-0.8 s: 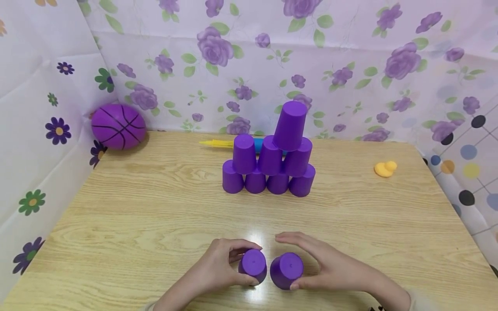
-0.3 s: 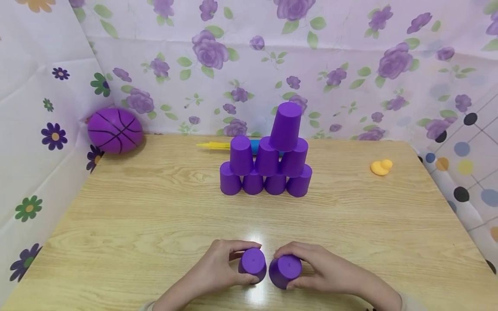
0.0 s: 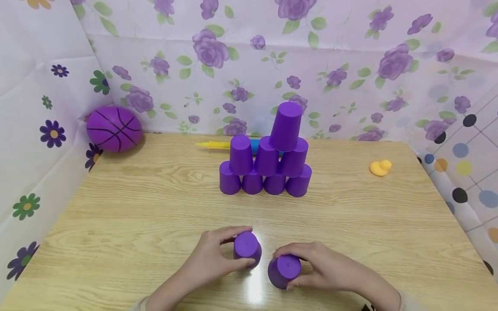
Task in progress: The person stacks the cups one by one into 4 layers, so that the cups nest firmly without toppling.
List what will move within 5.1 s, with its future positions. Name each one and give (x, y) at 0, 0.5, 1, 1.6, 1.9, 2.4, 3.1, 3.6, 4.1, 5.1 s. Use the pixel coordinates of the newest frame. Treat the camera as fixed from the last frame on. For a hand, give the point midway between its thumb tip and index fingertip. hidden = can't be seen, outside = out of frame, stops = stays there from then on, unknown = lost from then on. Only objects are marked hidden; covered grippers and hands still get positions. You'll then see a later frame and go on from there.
purple plastic cup: (247, 250) (235, 229) (234, 204) (242, 142) (245, 125) (251, 123) (255, 126) stops
purple plastic cup: (284, 271) (284, 271) (284, 271) (285, 272) (286, 272) (286, 272) (287, 271) (283, 272) (290, 245) (295, 113)
left hand: (251, 243) (235, 223) (225, 196) (233, 129) (239, 112) (245, 109) (252, 113) (252, 116) stops
right hand: (277, 268) (277, 270) (277, 270) (277, 270) (278, 270) (278, 270) (278, 270) (277, 271) (281, 238) (289, 94)

